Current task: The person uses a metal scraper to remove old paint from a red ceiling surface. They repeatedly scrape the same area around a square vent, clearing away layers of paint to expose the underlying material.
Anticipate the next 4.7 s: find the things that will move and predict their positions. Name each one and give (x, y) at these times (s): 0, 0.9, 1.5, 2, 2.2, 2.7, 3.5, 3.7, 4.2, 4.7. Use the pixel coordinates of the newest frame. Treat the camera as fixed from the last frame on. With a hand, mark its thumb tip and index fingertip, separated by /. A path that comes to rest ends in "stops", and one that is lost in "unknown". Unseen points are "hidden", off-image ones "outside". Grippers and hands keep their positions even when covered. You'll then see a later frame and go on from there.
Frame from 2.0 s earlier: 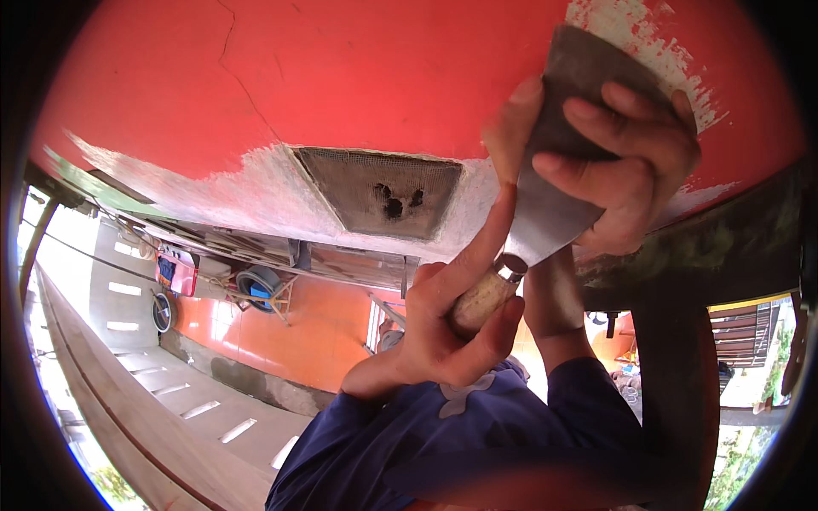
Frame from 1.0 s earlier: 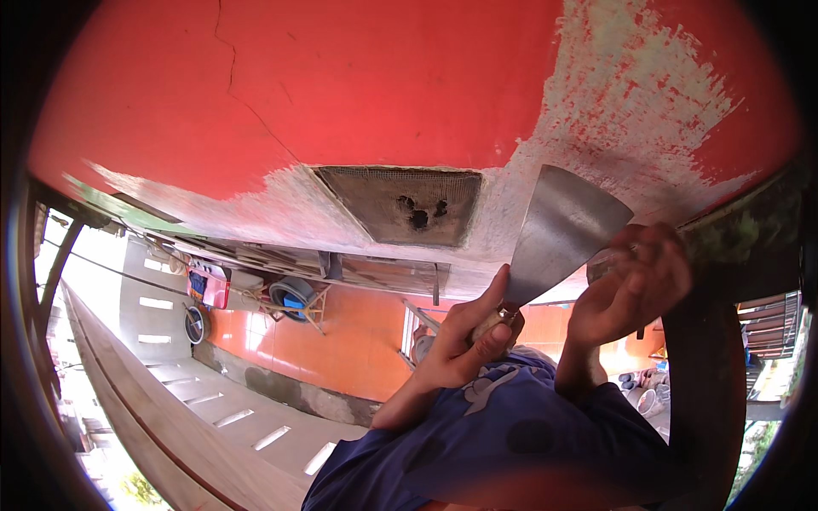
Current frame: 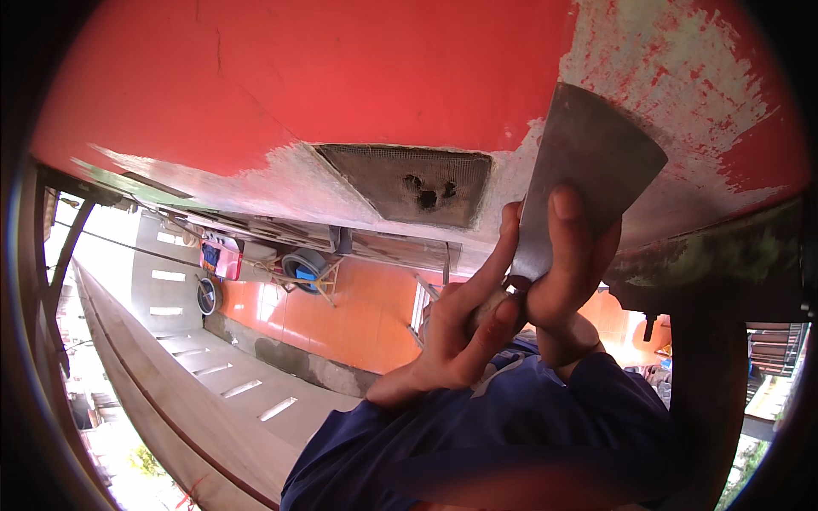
metal scraper with wooden handle: (565, 194) (558, 213) (565, 214) (562, 201) (559, 209) (590, 170) (584, 184) (604, 160) (617, 131) (620, 138)
left hand: (499, 313)/(493, 232) (498, 327)/(497, 248) (500, 329)/(505, 243) (505, 313)/(503, 229) (507, 313)/(505, 228) (512, 343)/(522, 220) (516, 323)/(493, 195) (528, 330)/(504, 189) (526, 325)/(502, 163) (527, 338)/(505, 180)
right hand: (552, 205)/(544, 187) (542, 224)/(531, 191) (561, 206)/(551, 177) (561, 194)/(563, 159) (558, 192)/(563, 153) (594, 185)/(591, 134) (608, 158)/(592, 108) (623, 142)/(604, 91) (639, 121)/(611, 61) (660, 111)/(621, 62)

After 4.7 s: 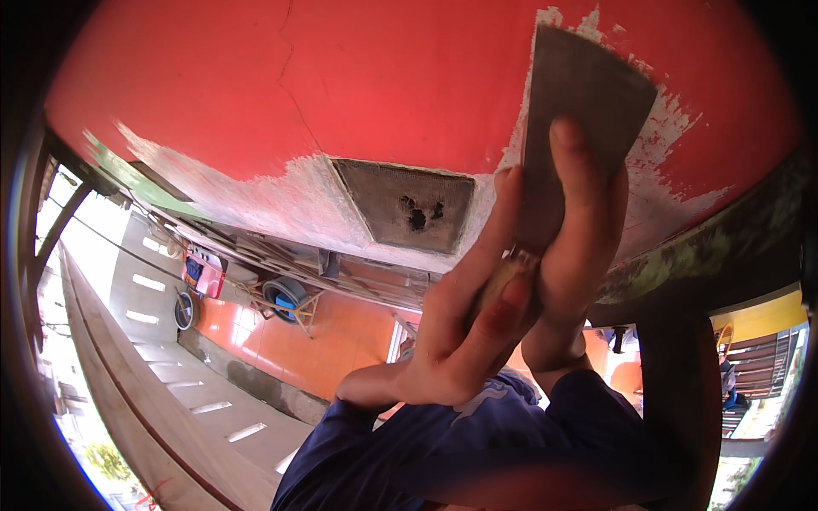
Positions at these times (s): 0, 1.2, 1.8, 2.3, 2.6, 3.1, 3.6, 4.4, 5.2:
metal scraper with wooden handle: (560, 151) (564, 139) (567, 222) (608, 202) (605, 201) (608, 202) (614, 218) (625, 184) (601, 222)
left hand: (500, 292)/(483, 190) (539, 267)/(480, 143) (545, 319)/(519, 240) (584, 315)/(531, 218) (575, 322)/(534, 219) (582, 327)/(555, 223) (604, 322)/(553, 208) (595, 313)/(531, 210) (603, 323)/(552, 223)
right hand: (581, 128)/(564, 102) (589, 90)/(556, 63) (607, 208)/(570, 200) (646, 189)/(599, 177) (633, 191)/(593, 174) (640, 195)/(598, 172) (639, 189)/(600, 163) (670, 185)/(622, 160) (623, 184)/(578, 181)

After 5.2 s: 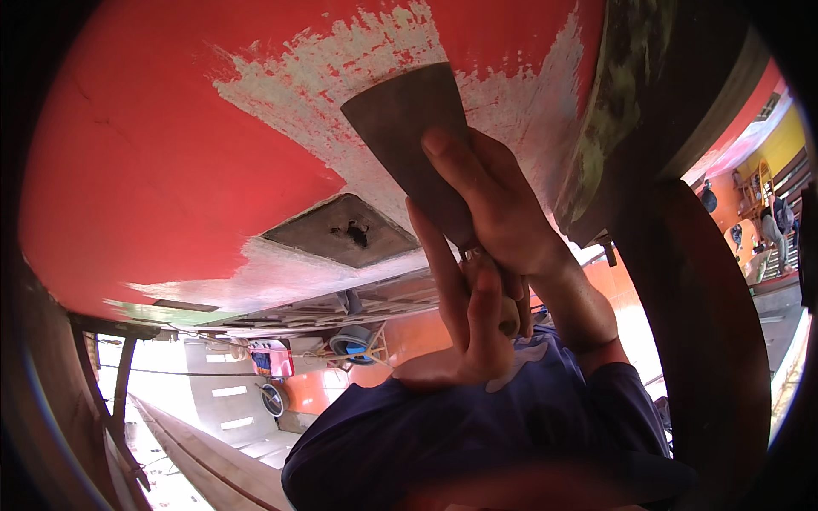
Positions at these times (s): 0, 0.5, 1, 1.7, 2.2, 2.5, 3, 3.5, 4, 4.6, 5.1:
metal scraper with wooden handle: (432, 169) (423, 160) (440, 167) (435, 171) (428, 150) (423, 134) (434, 159) (411, 111) (444, 171) (424, 132) (433, 156)
left hand: (489, 267)/(403, 196) (462, 274)/(394, 215) (486, 285)/(412, 216) (484, 284)/(406, 220) (479, 277)/(396, 203) (480, 265)/(393, 191) (487, 276)/(399, 192) (467, 266)/(388, 181) (487, 269)/(406, 200) (486, 264)/(398, 197) (481, 260)/(379, 174)
right hand: (413, 124)/(398, 146) (424, 135)/(402, 160) (440, 139)/(417, 157) (439, 142)/(418, 170) (433, 117)/(403, 138) (431, 94)/(400, 132) (434, 100)/(406, 139) (414, 85)/(384, 117) (441, 124)/(415, 151) (444, 106)/(406, 134) (424, 91)/(399, 119)

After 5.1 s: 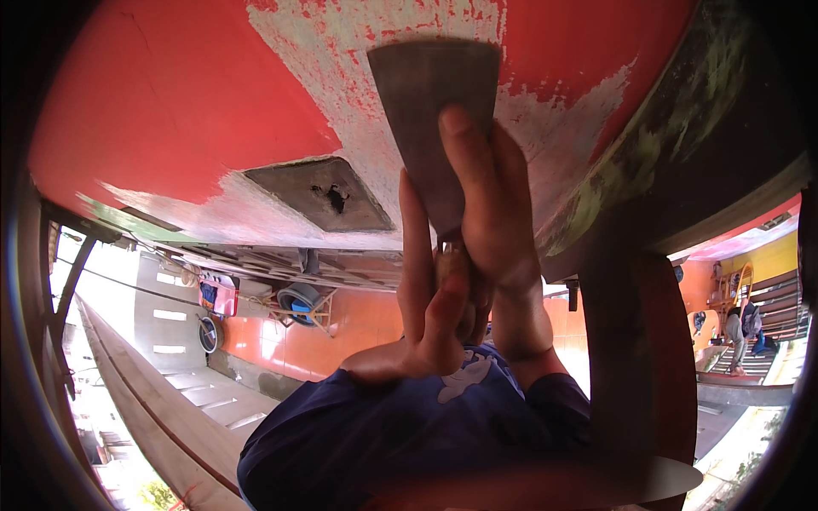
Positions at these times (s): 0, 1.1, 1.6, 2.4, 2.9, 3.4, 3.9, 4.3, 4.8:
metal scraper with wooden handle: (437, 151) (423, 295) (438, 265) (377, 211) (385, 211) (383, 211) (388, 211) (383, 199) (368, 203)
left hand: (451, 268)/(378, 150) (420, 317)/(413, 300) (427, 317)/(416, 262) (388, 272)/(358, 211) (398, 271)/(371, 212) (397, 265)/(365, 207) (400, 268)/(371, 209) (391, 262)/(361, 199) (382, 267)/(355, 195)
right hand: (452, 86)/(417, 104) (489, 288)/(486, 279) (420, 262)/(425, 260) (359, 180)/(368, 216) (361, 177)/(369, 217) (359, 175)/(367, 215) (362, 174)/(375, 213) (351, 156)/(367, 201) (339, 164)/(340, 208)

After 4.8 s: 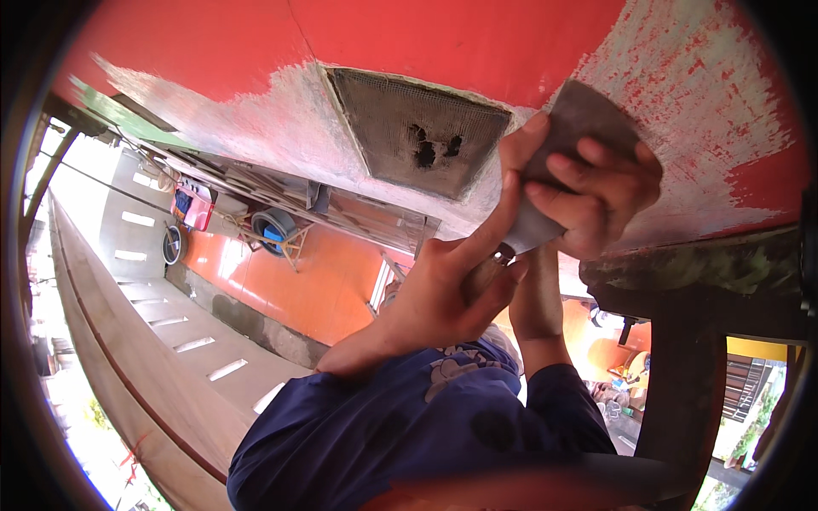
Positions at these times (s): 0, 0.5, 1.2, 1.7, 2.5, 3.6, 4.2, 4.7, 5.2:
metal scraper with wooden handle: (542, 194) (545, 205) (586, 174) (602, 162) (657, 132) (527, 204) (522, 209) stops
left hand: (508, 270)/(506, 169) (510, 299)/(513, 205) (530, 275)/(535, 161) (545, 273)/(552, 140) (568, 271)/(584, 111) (497, 271)/(501, 203) (488, 274)/(497, 207) stops
right hand: (524, 126)/(530, 193) (527, 140)/(535, 208) (564, 99)/(577, 173) (579, 70)/(594, 152) (604, 49)/(639, 102) (516, 149)/(515, 203) (509, 153)/(508, 210) stops

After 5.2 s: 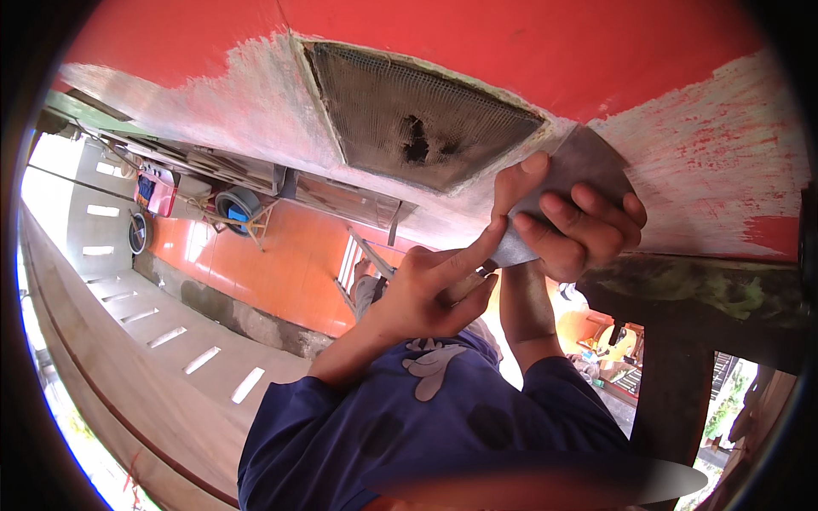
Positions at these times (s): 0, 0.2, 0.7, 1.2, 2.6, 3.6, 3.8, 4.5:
metal scraper with wooden handle: (528, 221) (532, 223) (543, 226) (549, 226) (559, 220) (593, 215) (592, 223) (605, 221)
left hand: (481, 286)/(498, 216) (479, 292)/(496, 223) (499, 296)/(507, 218) (493, 292)/(504, 212) (507, 294)/(530, 214) (501, 301)/(531, 197) (522, 307)/(555, 200) (534, 308)/(557, 193)
right hand: (527, 156)/(524, 224) (522, 157)/(524, 230) (530, 158)/(533, 231) (544, 153)/(539, 226) (556, 144)/(559, 228) (560, 146)/(595, 216) (587, 134)/(599, 235) (589, 137)/(601, 230)

